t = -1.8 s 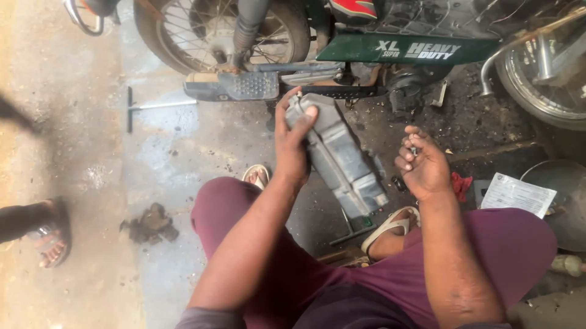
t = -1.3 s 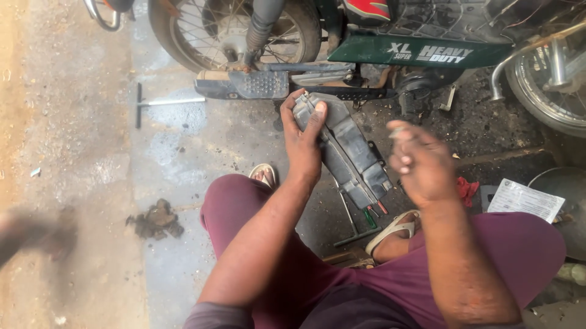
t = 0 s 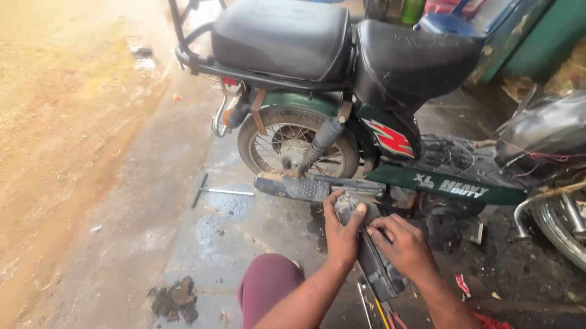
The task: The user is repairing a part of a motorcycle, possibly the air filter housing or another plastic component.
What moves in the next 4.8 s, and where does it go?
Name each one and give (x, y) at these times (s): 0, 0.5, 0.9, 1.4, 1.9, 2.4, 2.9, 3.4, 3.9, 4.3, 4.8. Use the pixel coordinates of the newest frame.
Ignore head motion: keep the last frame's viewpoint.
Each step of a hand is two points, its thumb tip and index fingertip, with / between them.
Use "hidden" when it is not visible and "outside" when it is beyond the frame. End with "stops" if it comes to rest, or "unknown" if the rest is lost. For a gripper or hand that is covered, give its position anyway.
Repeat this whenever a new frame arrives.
grey plastic air filter housing: (369, 249) (370, 249) (370, 256) (364, 285) (364, 286) (368, 276) (364, 274) (368, 263) (372, 266) stops
small metal screws: hidden hidden hidden hidden hidden (407, 249) (372, 251) hidden hidden hidden hidden
left hand: (361, 208)/(342, 192) (360, 209)/(342, 191) (338, 214)/(340, 195) (321, 217)/(352, 204) (327, 216)/(358, 204) (325, 210)/(356, 202) (323, 213)/(353, 205) (350, 234)/(363, 213) (353, 234)/(370, 216) stops
right hand: (372, 232)/(375, 225) (368, 231)/(373, 226) (427, 258)/(422, 244) (401, 308)/(394, 304) (403, 301)/(397, 300) (420, 255)/(412, 247) (378, 255)/(373, 247) (384, 257)/(378, 244) stops

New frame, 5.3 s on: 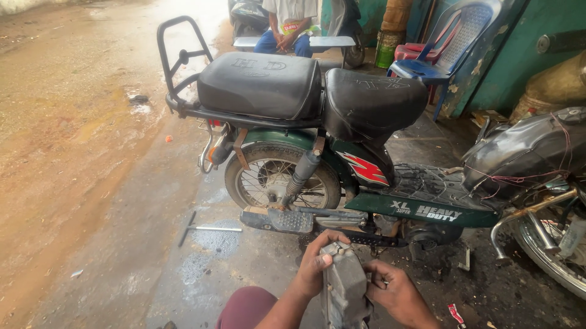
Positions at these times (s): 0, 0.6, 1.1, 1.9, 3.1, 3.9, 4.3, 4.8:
grey plastic air filter housing: (346, 287) (347, 288) (340, 288) (340, 289) (340, 288) (340, 286) (342, 285) (339, 276)
left hand: (327, 259)/(345, 243) (327, 259)/(346, 243) (327, 259)/(344, 244) (327, 261)/(344, 244) (327, 259)/(344, 243) (325, 258)/(343, 241) (320, 250)/(336, 237) (285, 227)/(316, 226)
right hand: (362, 287)/(356, 272) (361, 288)/(354, 276) (362, 289)/(357, 269) (362, 289)/(356, 273) (361, 288)/(358, 271) (364, 284)/(360, 272) (371, 278)/(365, 268) (410, 301)/(401, 298)

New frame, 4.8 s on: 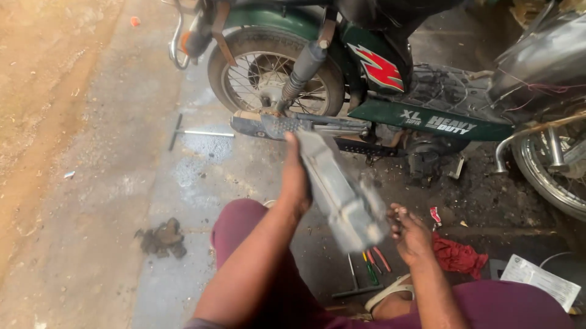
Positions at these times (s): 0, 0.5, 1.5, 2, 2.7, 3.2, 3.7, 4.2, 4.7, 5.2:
grey plastic air filter housing: (341, 190) (346, 179) (331, 165) (323, 164) (323, 162) (330, 161) (331, 163) (328, 165) (340, 169) (337, 123)
left hand: (282, 135)/(318, 135) (298, 132)/(316, 135) (285, 133)/(293, 134) (282, 133)/(286, 130) (282, 133)/(287, 130) (285, 131)/(287, 123) (285, 129)/(294, 126) (276, 129)/(289, 122) (293, 132)/(308, 119) (365, 167)/(330, 135)
right hand: (403, 209)/(394, 206) (436, 209)/(433, 196) (360, 190)/(365, 177) (354, 192)/(353, 181) (350, 191)/(355, 185) (348, 188)/(356, 183) (348, 188)/(358, 183) (342, 187)/(363, 179) (362, 210)/(375, 175) (359, 196)/(378, 161)

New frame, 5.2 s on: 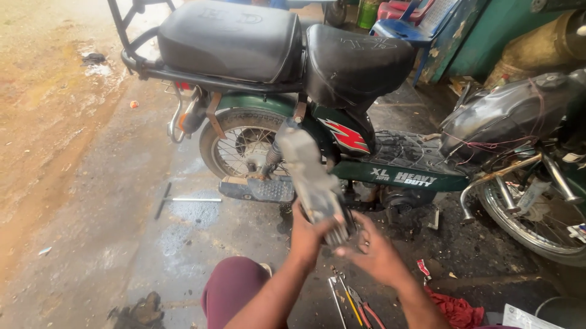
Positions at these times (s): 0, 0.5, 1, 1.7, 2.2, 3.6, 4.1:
grey plastic air filter housing: (314, 185) (268, 177) (260, 179) (269, 179) (267, 181) (269, 191) (266, 192)
left hand: (341, 220)/(309, 195) (288, 196)/(282, 180) (286, 195)/(280, 180) (302, 203)/(287, 183) (318, 211)/(293, 186) (315, 216)/(301, 192) (311, 214)/(301, 193)
right hand: (342, 250)/(354, 215) (344, 282)/(338, 279) (337, 259)/(330, 256) (335, 212)/(334, 205) (333, 208)/(332, 204) (340, 208)/(344, 203) (339, 204)/(334, 205)

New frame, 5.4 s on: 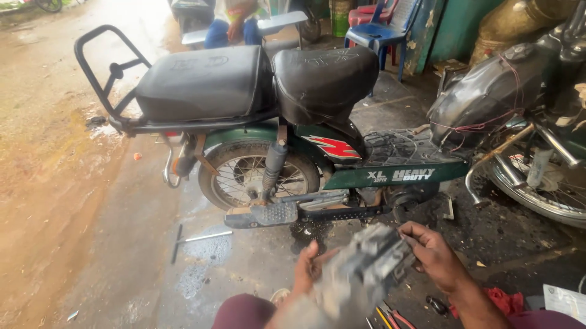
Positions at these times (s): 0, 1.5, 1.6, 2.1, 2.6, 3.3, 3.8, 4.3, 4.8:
grey plastic air filter housing: (360, 276) (353, 275) (349, 272) (351, 271) (350, 270) (350, 269) (350, 269) (329, 262) (327, 260)
left hand: (313, 253)/(342, 252) (360, 286)/(345, 226) (360, 284)/(342, 225) (361, 281)/(343, 222) (360, 280)/(342, 221) (360, 280)/(340, 222) (357, 277)/(338, 220) (299, 235)/(299, 211) (303, 231)/(293, 211)
right hand: (400, 242)/(392, 243) (369, 232)/(365, 219) (368, 230)/(364, 216) (367, 227)/(367, 211) (368, 231)/(366, 210) (363, 224)/(363, 209) (370, 214)/(370, 207) (403, 278)/(400, 268) (335, 248)/(330, 235)

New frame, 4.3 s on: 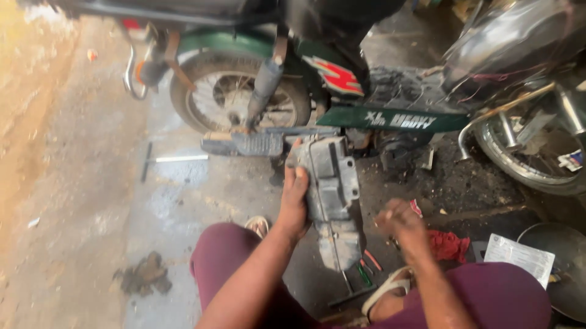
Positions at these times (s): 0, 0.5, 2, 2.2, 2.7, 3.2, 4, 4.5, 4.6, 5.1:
grey plastic air filter housing: (330, 199) (327, 197) (268, 179) (261, 180) (292, 172) (312, 183) (321, 194) stops
yellow screwdriver with green handle: (362, 272) (362, 272) (362, 272) (359, 249) (387, 228) (469, 166) (365, 146) (355, 119) (355, 117) (352, 109)
left hand: (302, 167)/(300, 141) (305, 164)/(293, 141) (240, 179)/(252, 163) (229, 189)/(220, 167) (236, 166)/(257, 144) (265, 157)/(295, 142) (276, 163)/(299, 150) (279, 162)/(299, 153) (280, 162)/(298, 154) (285, 163)/(300, 155)
right hand: (389, 217)/(389, 208) (341, 185)/(338, 171) (356, 249)/(359, 247) (362, 277)/(364, 259) (365, 244)/(362, 227) (481, 165)/(492, 152) (392, 137)/(415, 108) (371, 111)/(401, 64) (370, 117)/(401, 69) (355, 114)/(412, 58)

